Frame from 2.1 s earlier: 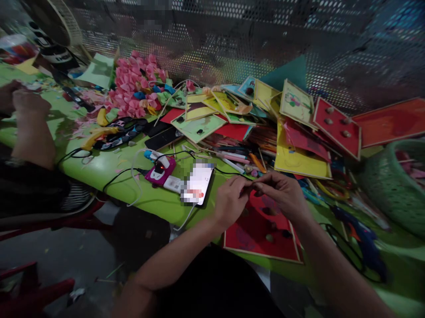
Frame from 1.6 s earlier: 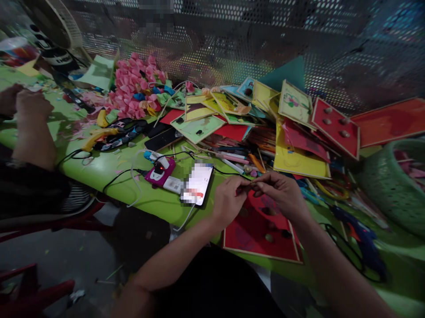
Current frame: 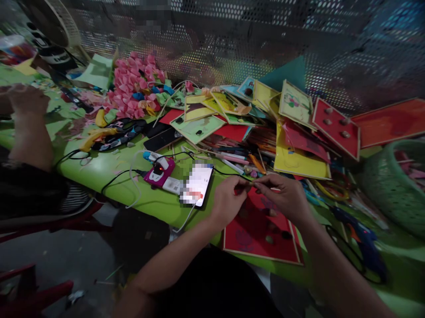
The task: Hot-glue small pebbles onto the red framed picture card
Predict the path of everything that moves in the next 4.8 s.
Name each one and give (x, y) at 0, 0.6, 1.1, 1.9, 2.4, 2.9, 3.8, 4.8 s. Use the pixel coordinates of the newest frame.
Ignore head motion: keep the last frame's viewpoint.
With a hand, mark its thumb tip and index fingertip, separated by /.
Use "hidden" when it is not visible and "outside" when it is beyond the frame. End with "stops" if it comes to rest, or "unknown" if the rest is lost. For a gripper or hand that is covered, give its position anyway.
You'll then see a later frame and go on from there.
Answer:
left hand: (247, 188)/(248, 187) (250, 186)/(250, 186) (253, 185)/(246, 185) stops
right hand: (256, 185)/(254, 184) (259, 182)/(258, 185) (259, 179)/(260, 183) (268, 179)/(263, 182) (262, 178)/(263, 182) (268, 178)/(267, 187) (273, 175)/(274, 186) (263, 177)/(264, 179)

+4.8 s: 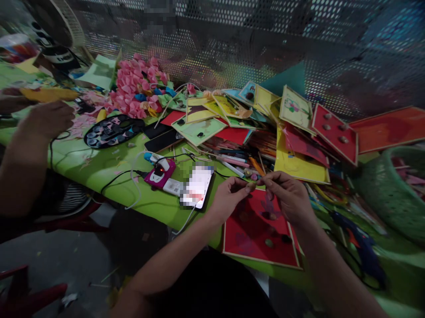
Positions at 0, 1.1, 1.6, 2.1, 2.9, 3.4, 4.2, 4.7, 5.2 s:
small tan pebble: (256, 183) (253, 185) (254, 184) (255, 183) (253, 185) (253, 186) (251, 184) (250, 187) (248, 187)
right hand: (264, 180)/(264, 182) (277, 178)/(277, 188) (266, 178)/(264, 180) (265, 182)/(267, 177) (256, 185)/(257, 187) (255, 185)/(256, 188) (279, 187)/(279, 190) unknown

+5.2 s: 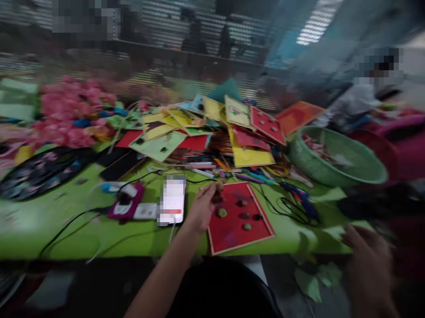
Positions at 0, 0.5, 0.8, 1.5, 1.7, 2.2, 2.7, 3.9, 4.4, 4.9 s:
blue hot glue gun: (301, 198) (301, 198) (305, 196) (294, 195) (288, 195) (268, 196) stops
right hand: (340, 223)/(347, 227) (317, 211)/(321, 211) (311, 205)/(312, 200) unknown

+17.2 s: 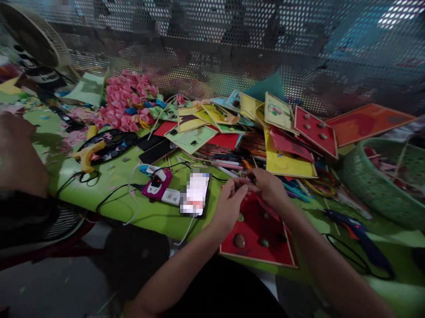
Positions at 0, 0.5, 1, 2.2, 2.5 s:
left hand: (248, 185)/(248, 183) (258, 178)/(257, 176) (254, 179)/(254, 178) (253, 180)/(253, 181) (253, 180)/(251, 182)
right hand: (250, 181)/(247, 177) (257, 183)/(256, 177) (254, 186)/(254, 189) (256, 187)/(257, 193) (256, 186)/(257, 193)

